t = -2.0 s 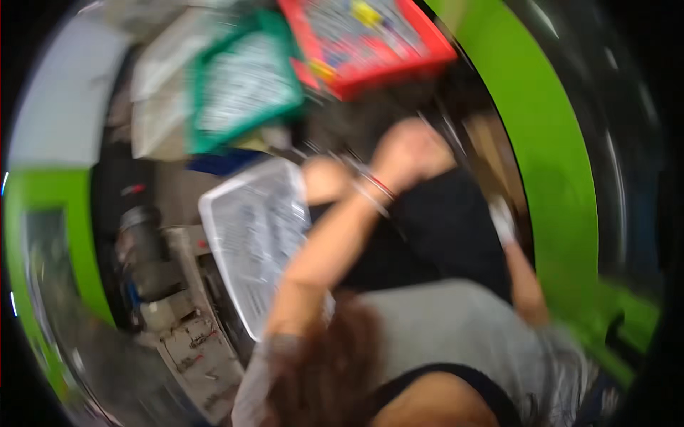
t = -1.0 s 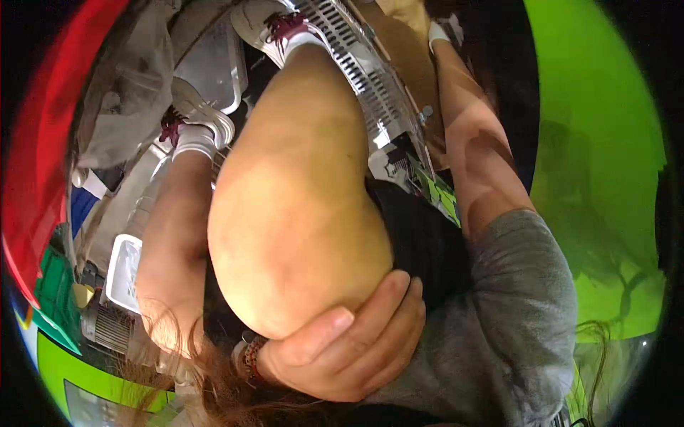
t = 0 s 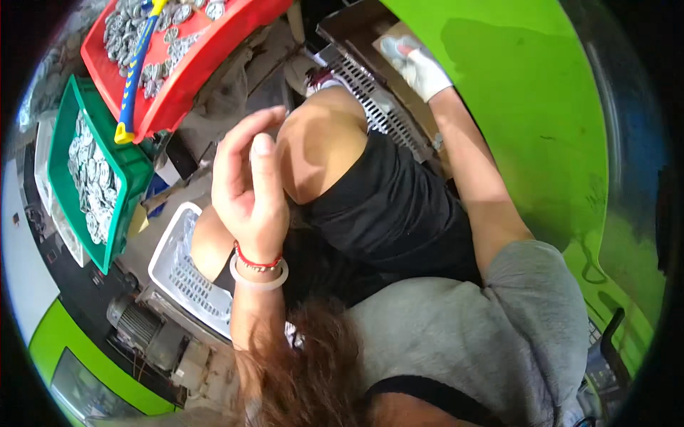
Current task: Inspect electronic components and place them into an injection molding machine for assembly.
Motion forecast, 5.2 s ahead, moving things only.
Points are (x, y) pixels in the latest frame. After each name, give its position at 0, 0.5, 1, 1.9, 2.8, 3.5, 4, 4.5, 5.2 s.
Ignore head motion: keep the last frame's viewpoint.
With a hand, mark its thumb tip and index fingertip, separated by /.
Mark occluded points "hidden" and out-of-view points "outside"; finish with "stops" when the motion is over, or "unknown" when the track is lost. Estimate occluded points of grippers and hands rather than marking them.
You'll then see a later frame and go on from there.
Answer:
gray plastic disc: hidden hidden hidden (101, 204) (134, 195) (124, 206) (122, 177) (130, 179) (107, 221)
gray plastic disc: hidden hidden hidden (110, 166) (99, 165) (112, 145) (138, 172) (151, 179) (123, 217)
gray plastic disc: hidden hidden hidden (116, 158) (111, 153) (137, 133) (159, 132) (120, 162) (97, 190)
wooden stick with cloth-wrapped tip: hidden (193, 17) (193, 17) (193, 17) (193, 17) (193, 17) (193, 17) (188, 8) outside
left hand: (259, 139)/(266, 115) (273, 146)/(280, 128) (273, 142)/(275, 129) (88, 231)/(72, 173) (128, 161)/(138, 154) (115, 177)/(122, 164) (98, 188)/(109, 143) (114, 166)/(128, 134) (89, 224)/(88, 175)
right hand: (412, 51)/(407, 43) (387, 80)/(386, 83) (373, 61)/(371, 57) (80, 136)/(87, 130) (72, 114)/(79, 115) (98, 110)/(123, 119) (130, 165)/(154, 149) (82, 139)/(94, 129) outside

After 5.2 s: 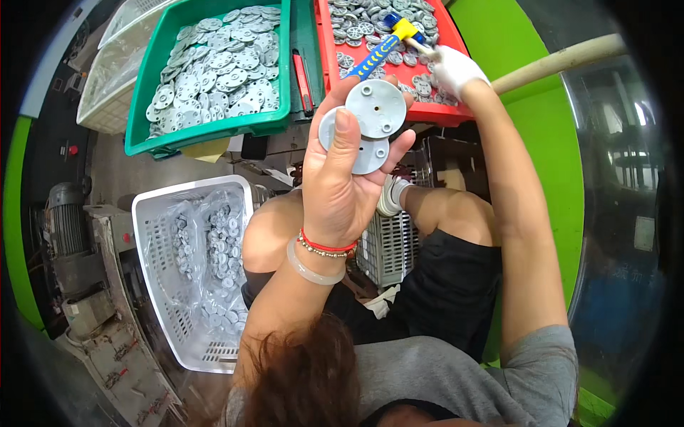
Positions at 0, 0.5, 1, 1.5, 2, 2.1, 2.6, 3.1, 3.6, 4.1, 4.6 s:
gray plastic disc: (329, 128) (314, 125) (318, 125) (318, 123) (321, 124) (321, 124) (328, 122) (357, 114) (345, 126) (360, 113) (362, 118)
gray plastic disc: (364, 149) (354, 140) (358, 139) (360, 139) (363, 141) (363, 141) (364, 140) (376, 148) (378, 150) (377, 142) (381, 141)
gray plastic disc: (375, 108) (357, 98) (362, 99) (363, 98) (366, 103) (366, 101) (369, 101) (388, 112) (391, 115) (395, 107) (401, 105)
wooden stick with cloth-wrapped tip: (424, 50) (402, 124) (422, 116) (414, 128) (408, 132) (418, 121) (442, 57) (442, 81) stops
left hand: (336, 109)/(351, 79) (335, 106)/(335, 77) (336, 109)/(334, 78) (338, 108)/(340, 75) (337, 106)/(345, 78) (336, 105)/(343, 79) (332, 102)/(348, 77) (335, 102)/(368, 81) (354, 106)/(377, 84) (333, 101)/(375, 79) (332, 98)/(387, 83)
right hand: (430, 69)/(434, 66) (418, 144)/(417, 127) (431, 138)/(434, 125) (426, 147)/(426, 134) (419, 151)/(423, 139) (426, 140)/(428, 130) (449, 75)/(451, 66) (405, 108)/(402, 86) (415, 108)/(399, 85) (407, 134)/(411, 95) (413, 125)/(417, 91)

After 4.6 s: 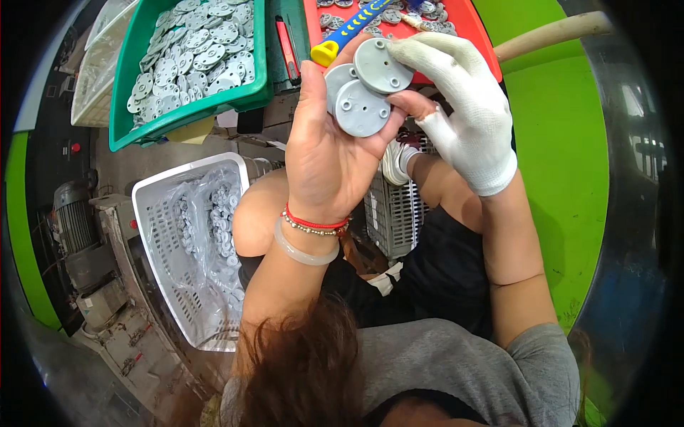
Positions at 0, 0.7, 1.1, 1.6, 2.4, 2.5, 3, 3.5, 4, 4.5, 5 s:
gray plastic disc: (338, 83) (359, 88) (340, 83) (341, 85) (322, 99) (327, 101) (351, 108) (340, 113) (343, 129) (332, 117) (359, 127)
gray plastic disc: (362, 109) (361, 121) (353, 112) (364, 102) (394, 84) (396, 85) (343, 71) (383, 86) (400, 96) (379, 78) (400, 94)
gray plastic disc: (384, 65) (416, 70) (472, 83) (406, 122) (431, 120) (433, 120) (440, 115) (380, 173) (386, 183) (377, 167) hidden
wooden stick with cloth-wrapped tip: (417, 23) (417, 23) (417, 23) (417, 23) (417, 23) (417, 23) (417, 23) (430, 32) (443, 14) (536, 123) (546, 162)
left hand: (297, 65)/(367, 41) (312, 75)/(374, 56) (296, 68)/(356, 45) (304, 75)/(351, 42) (286, 87)/(325, 46) (329, 80)/(336, 61) (288, 78)/(361, 56) (359, 117)/(378, 52) (421, 149)/(381, 45) (409, 121)/(354, 32) (419, 129)/(389, 60)
right hand: (402, 88)/(401, 46) (448, 69)/(425, 72) (498, 59)/(436, 51) (376, 134)/(383, 88) (423, 67)/(396, 84) (426, 71)/(399, 88) (467, 79)/(420, 82) (436, 31)/(444, 15) (456, 33)/(446, 21) (613, 229)/(564, 144) (530, 159)/(502, 120)

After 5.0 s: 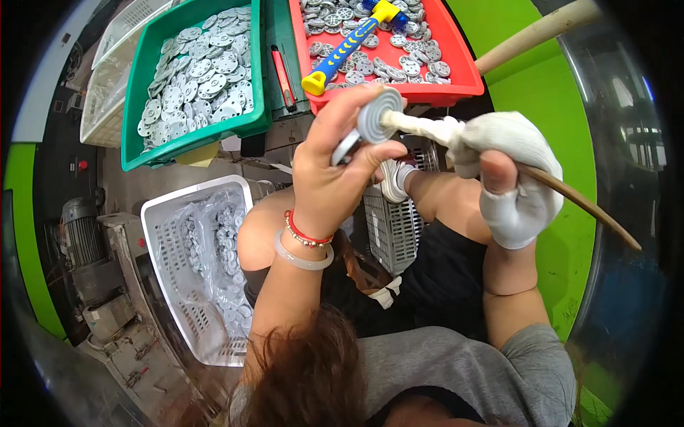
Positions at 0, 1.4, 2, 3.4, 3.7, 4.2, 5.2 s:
gray plastic disc: (345, 147) (328, 125) (331, 137) (315, 135) (310, 139) (333, 137) (364, 106)
gray plastic disc: (379, 115) (319, 92) (318, 114) (348, 129) (344, 134) (386, 111) hidden
gray plastic disc: hidden (355, 150) (362, 148) (360, 162) (354, 166) (361, 169) (364, 176)
wooden stick with cloth-wrapped tip: (502, 162) (398, 135) (378, 138) (424, 139) (440, 129) (451, 121) (438, 122)
left hand: (399, 146)/(369, 86) (276, 99)/(324, 69) (261, 121)/(333, 95) (275, 107)/(333, 75) (270, 113)/(334, 74) (285, 109)/(353, 77) (262, 126)/(352, 76)
right hand: (487, 161)/(468, 131) (364, 161)/(371, 140) (351, 160)/(355, 127) (371, 137)/(388, 117) (382, 150)/(402, 124) (410, 94)/(404, 97) (392, 103)/(385, 96)

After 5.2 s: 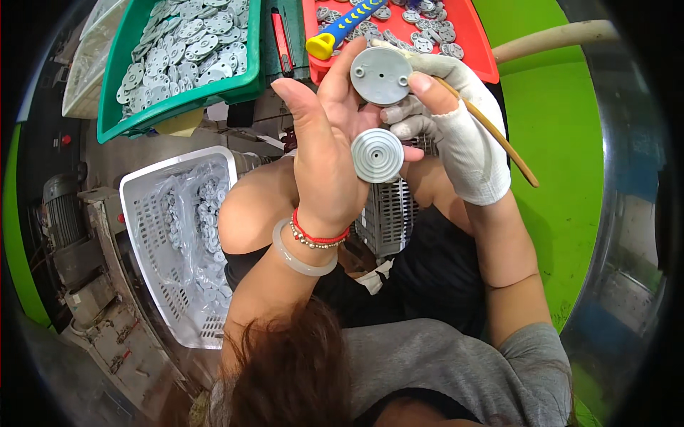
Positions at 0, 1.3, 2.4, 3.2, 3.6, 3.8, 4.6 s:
gray plastic disc: (381, 75) (366, 95) (322, 60) (319, 60) (308, 59) (297, 66) (311, 53)
gray plastic disc: hidden (368, 70) (318, 41) (314, 43) (304, 44) (291, 54) (308, 34)
gray plastic disc: (376, 155) (391, 98) (328, 98) (327, 98) (319, 93) (303, 82) (313, 93)
wooden stick with cloth-wrapped tip: (462, 105) (458, 101) (423, 146) (420, 150) (409, 140) (432, 120) (441, 75)
left hand: (259, 85)/(368, 41) (323, 72)/(378, 52) (296, 76)/(304, 28) (286, 88)/(279, 38) (297, 85)/(279, 31) (307, 93)/(286, 35) (277, 74)/(304, 21)
right hand: (418, 75)/(404, 68) (409, 91)/(416, 79) (450, 188)/(416, 141) (449, 201)/(417, 147) (432, 157)/(408, 138) (470, 119)/(422, 111) (480, 78)/(439, 65)

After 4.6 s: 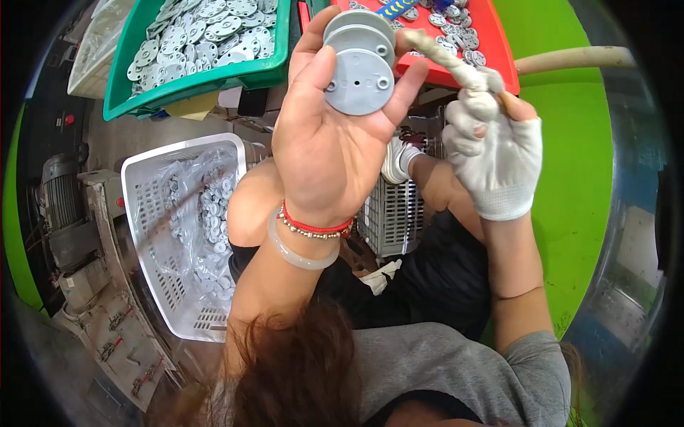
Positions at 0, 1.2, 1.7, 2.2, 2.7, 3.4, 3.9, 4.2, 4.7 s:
gray plastic disc: (360, 41) (389, 69) (387, 69) (388, 31) (409, 56) (422, 69) (409, 65) (417, 68) (413, 63)
gray plastic disc: (359, 20) (389, 58) (386, 56) (388, 15) (410, 36) (423, 50) (409, 48) (418, 51) (416, 45)
gray plastic disc: (358, 82) (387, 92) (384, 94) (385, 68) (405, 95) (421, 103) (407, 101) stops
wooden stick with cloth-wrapped tip: (476, 81) outside outside outside (513, 174) (502, 176) (496, 174) (519, 155) (497, 124)
left hand: (322, 57)/(356, 7) (362, 69)/(372, 53) (366, 70)/(376, 48) (326, 32)/(376, 9) (349, 56)/(386, 21) (405, 77)/(401, 34) (389, 73)/(391, 35) (385, 71)/(402, 35) (368, 65)/(406, 29)

